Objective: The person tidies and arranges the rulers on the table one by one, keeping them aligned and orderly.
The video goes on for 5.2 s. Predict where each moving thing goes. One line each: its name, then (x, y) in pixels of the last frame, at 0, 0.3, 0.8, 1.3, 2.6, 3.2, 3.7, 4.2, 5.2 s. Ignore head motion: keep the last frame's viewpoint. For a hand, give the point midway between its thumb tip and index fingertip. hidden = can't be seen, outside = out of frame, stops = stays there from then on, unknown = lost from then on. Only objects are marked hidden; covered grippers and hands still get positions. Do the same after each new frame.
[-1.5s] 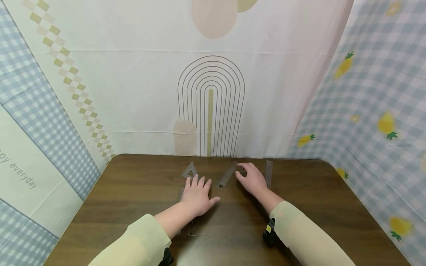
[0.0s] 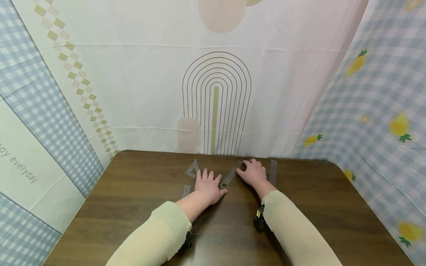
right hand: (242, 165) (241, 165) (241, 165) (241, 165) (242, 159) (241, 157) (240, 156) (240, 156) (236, 159)

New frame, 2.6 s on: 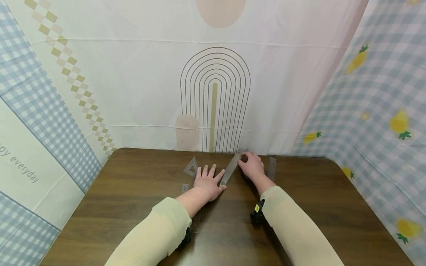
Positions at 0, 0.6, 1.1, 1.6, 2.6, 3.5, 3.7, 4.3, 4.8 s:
clear straight ruler with dark logo: (230, 170) (230, 168) (230, 168) (229, 168) (227, 173) (224, 182) (223, 184) (220, 191) (216, 197)
right hand: (241, 157) (240, 155) (239, 154) (239, 154) (235, 157) (231, 164) (229, 166) (225, 173) (222, 177)

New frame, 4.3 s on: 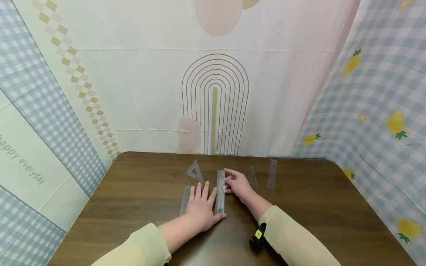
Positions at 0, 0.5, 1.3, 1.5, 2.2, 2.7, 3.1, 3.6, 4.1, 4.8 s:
clear straight ruler with dark logo: (220, 192) (217, 198) (214, 206) (214, 206) (212, 208) (212, 208) (212, 208) (212, 208) (212, 205) (212, 205)
left hand: (223, 200) (221, 206) (217, 215) (216, 215) unknown
right hand: (226, 174) (223, 179) (217, 186) (216, 187) (214, 191) (214, 191) (214, 192) (214, 191) (214, 190) (224, 183)

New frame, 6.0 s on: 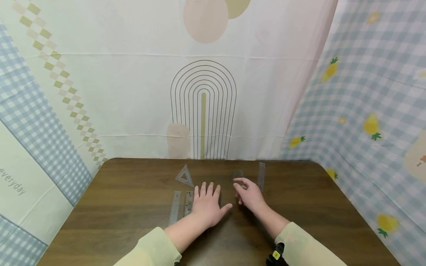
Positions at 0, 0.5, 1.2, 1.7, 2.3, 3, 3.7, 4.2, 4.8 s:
left hand: (227, 194) (233, 191) (245, 190) (256, 192) (259, 188) unknown
right hand: (235, 182) (243, 179) (257, 173) (263, 171) (266, 167) (265, 164) (264, 164) unknown

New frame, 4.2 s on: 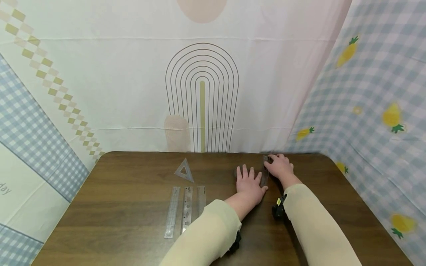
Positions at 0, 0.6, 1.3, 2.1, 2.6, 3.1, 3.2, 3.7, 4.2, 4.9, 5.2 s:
clear straight ruler: (265, 171) (264, 170) (265, 170) (266, 169) (267, 169) (267, 172) (267, 172) (263, 174) (256, 179) (246, 187) (242, 190)

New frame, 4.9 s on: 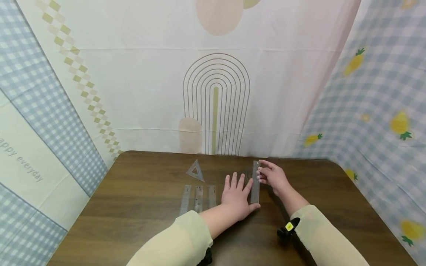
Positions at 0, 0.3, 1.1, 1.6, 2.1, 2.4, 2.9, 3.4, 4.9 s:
clear straight ruler: (256, 183) (251, 185) (239, 195) (235, 198) (231, 202) (229, 204) (227, 205) stops
right hand: (261, 163) (256, 167) (243, 175) (238, 178) (233, 181) (231, 182) (229, 185) stops

